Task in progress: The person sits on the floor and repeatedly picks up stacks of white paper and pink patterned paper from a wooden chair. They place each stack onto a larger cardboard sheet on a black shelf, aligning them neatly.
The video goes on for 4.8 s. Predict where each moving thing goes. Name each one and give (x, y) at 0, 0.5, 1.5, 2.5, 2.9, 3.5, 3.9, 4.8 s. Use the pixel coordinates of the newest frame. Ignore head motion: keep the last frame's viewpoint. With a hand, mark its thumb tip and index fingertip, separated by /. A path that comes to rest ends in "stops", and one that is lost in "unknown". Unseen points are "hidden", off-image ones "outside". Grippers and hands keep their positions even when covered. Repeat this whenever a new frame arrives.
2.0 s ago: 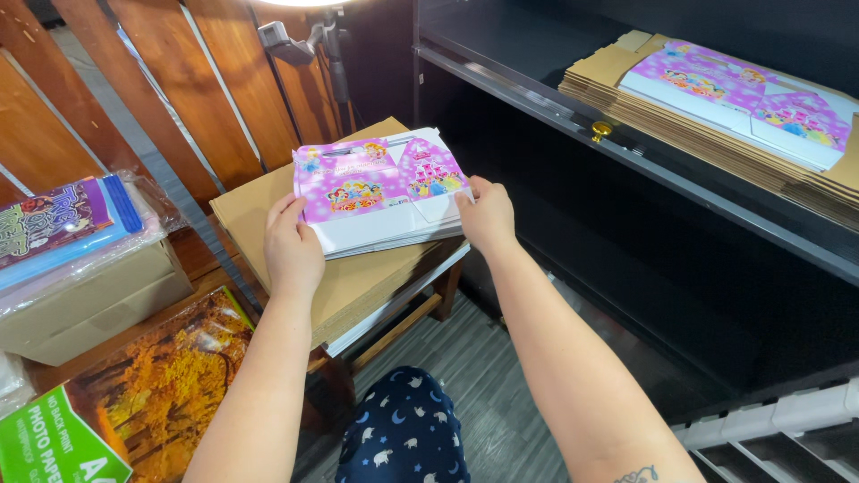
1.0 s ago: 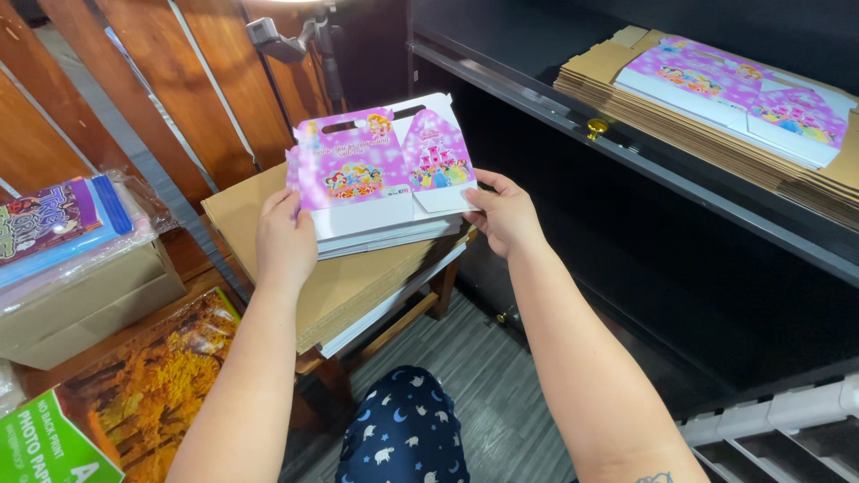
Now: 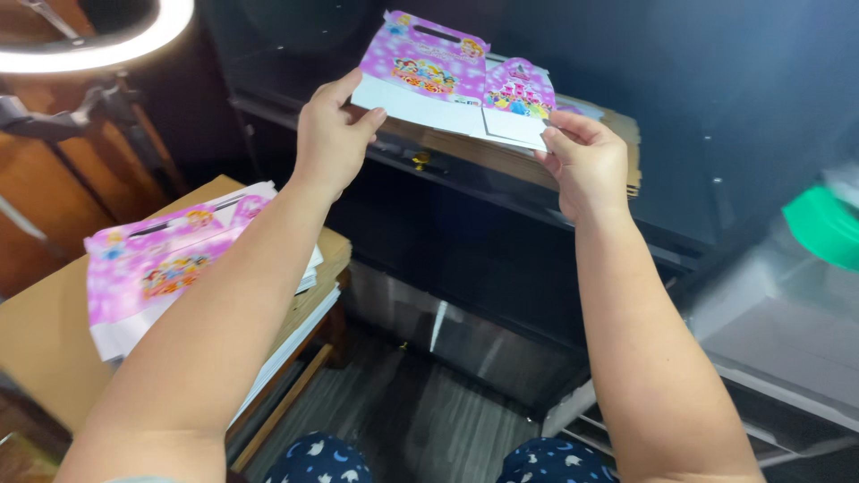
pink princess flat box: (454, 89) (528, 91) (521, 113) (516, 117) (511, 123) stops
pink princess flat box: (181, 268) (181, 268) (181, 268) (181, 268) (181, 268) (194, 264) stops
left hand: (382, 112)/(360, 71) (456, 100)/(444, 69) (447, 119)/(435, 106) (440, 127)/(430, 106) (305, 207)/(291, 180) (93, 316)/(90, 296) (101, 320)/(96, 297) (103, 318)/(99, 295)
right hand: (544, 130)/(547, 117) (579, 144)/(602, 124) (568, 159)/(584, 146) (565, 160)/(585, 141) (511, 152)/(520, 134) (310, 249)/(323, 221) (293, 254)/(304, 233) (295, 243)/(302, 227)

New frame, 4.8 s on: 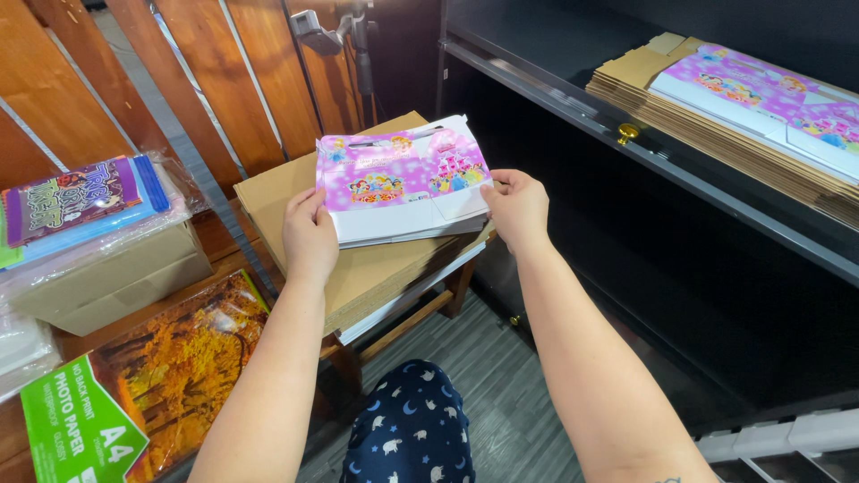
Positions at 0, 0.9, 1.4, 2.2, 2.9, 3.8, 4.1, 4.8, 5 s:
pink princess flat box: (405, 178) (440, 133) (604, 68) (807, 70) (787, 98) (784, 100) (780, 101) (785, 109) (785, 109)
left hand: (321, 209)/(322, 190) (355, 179)/(338, 149) (510, 106)/(490, 83) (699, 58)/(692, 36) (699, 87)/(686, 64) (687, 99)/(676, 80) (685, 100)/(674, 84) (515, 168)/(517, 155) (402, 184)/(400, 172)
right hand: (482, 188)/(489, 175) (532, 177)/(539, 157) (715, 133)/(728, 114) outside outside (858, 170)/outside (854, 166)/outside (701, 149)/(711, 140) (589, 174)/(593, 165)

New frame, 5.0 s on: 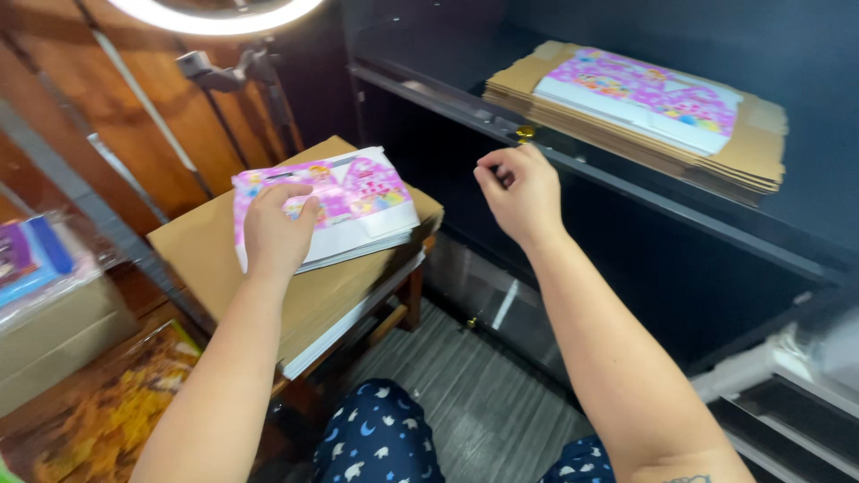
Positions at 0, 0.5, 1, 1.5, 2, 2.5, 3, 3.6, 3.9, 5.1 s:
pink princess flat box: (327, 208) (327, 208) (327, 208) (327, 208) (318, 202) (321, 195) (340, 164) (496, 95) (616, 54) (644, 91)
left hand: (313, 202)/(310, 191) (295, 232)/(287, 218) (292, 237)/(284, 223) (294, 237)/(285, 223) (296, 236)/(285, 223) (295, 236)/(284, 221) (283, 204)/(246, 181) (421, 105)/(389, 89) (533, 46)/(510, 50) (568, 87)/(552, 75)
right hand: (480, 170)/(482, 161) (350, 234)/(356, 214) (347, 231)/(355, 217) (347, 230)/(355, 218) (379, 201)/(400, 172) (399, 187)/(396, 178) (425, 182)/(426, 171) (578, 161)/(594, 118) (695, 133)/(716, 98) (720, 127)/(725, 125)

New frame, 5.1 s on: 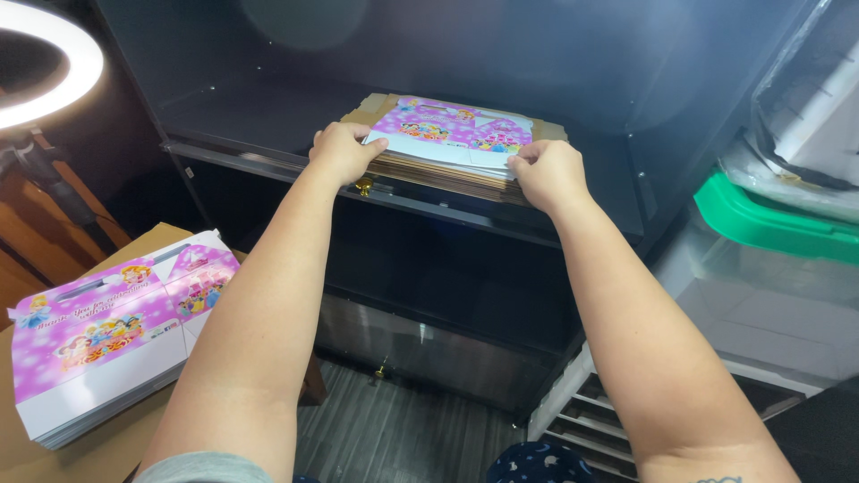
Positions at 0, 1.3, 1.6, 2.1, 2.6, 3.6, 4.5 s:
pink princess flat box: (127, 326) (127, 326) (127, 326) (127, 326) (127, 326) (87, 336) (87, 332)
left hand: (382, 142)/(367, 132) (366, 150)/(356, 131) (309, 190)/(296, 161) (109, 344)/(93, 327) (121, 353)/(105, 340) (79, 366)/(0, 364) (87, 358)/(16, 366)
right hand: (515, 157)/(519, 154) (498, 170)/(514, 158) (489, 137)/(500, 130) (281, 244)/(276, 235) (164, 349)/(163, 327) stops

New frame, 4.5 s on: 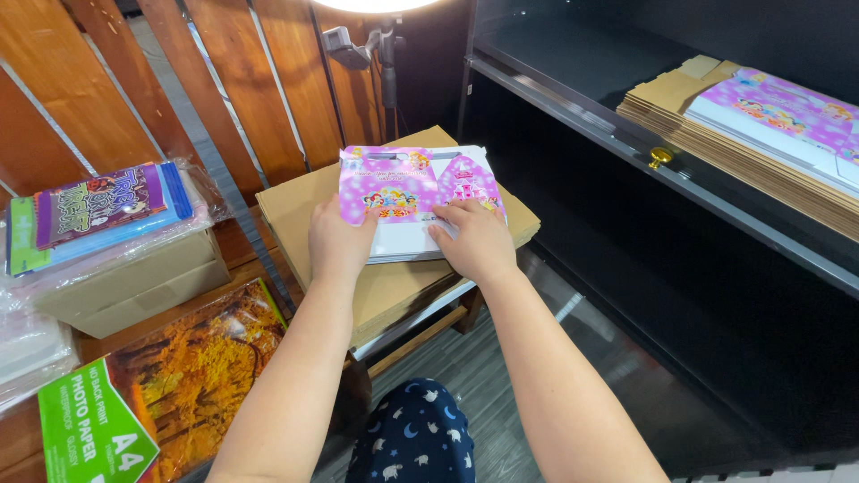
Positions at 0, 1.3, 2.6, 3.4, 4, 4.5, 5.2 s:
pink princess flat box: (419, 196) (436, 172) (611, 84) outside (823, 123) (819, 126) (816, 127)
left hand: (381, 214)/(340, 198) (383, 192)/(360, 163) (516, 110)/(481, 86) (746, 74)/(732, 57) (720, 103)/(709, 95) (717, 107)/(702, 105) (710, 108)/(694, 106)
right hand: (432, 227)/(434, 210) (521, 197)/(530, 184) (711, 153)/(733, 128) outside outside outside outside

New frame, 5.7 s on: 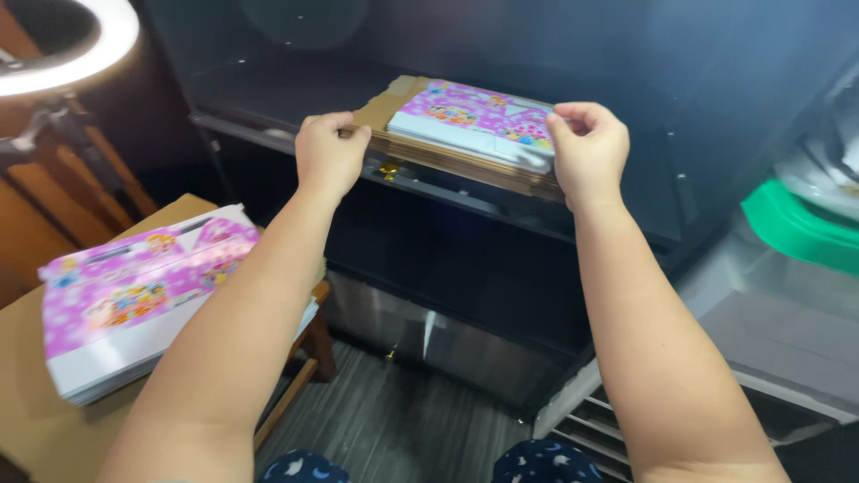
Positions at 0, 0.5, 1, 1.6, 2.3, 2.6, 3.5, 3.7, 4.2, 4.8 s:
pink princess flat box: (148, 295) (148, 295) (148, 295) (150, 290) (150, 289) (149, 288) (157, 264) (158, 260) (244, 186) (451, 69)
left hand: (366, 128)/(351, 119) (146, 291)/(128, 278) (108, 343)/(55, 332) (110, 345)/(55, 333) (110, 346)/(50, 330) (108, 334)/(44, 316) (78, 325)/(37, 300) (83, 319)/(37, 295) (160, 246)/(124, 224) (363, 74)/(342, 60)
right hand: (549, 119)/(555, 111) (345, 191)/(341, 184) (187, 322)/(181, 292) (154, 354)/(181, 297) (152, 355)/(179, 299) (155, 355)/(181, 298) (275, 251)/(279, 246) (276, 247)/(281, 242) (348, 193)/(352, 177) (541, 113)/(547, 107)

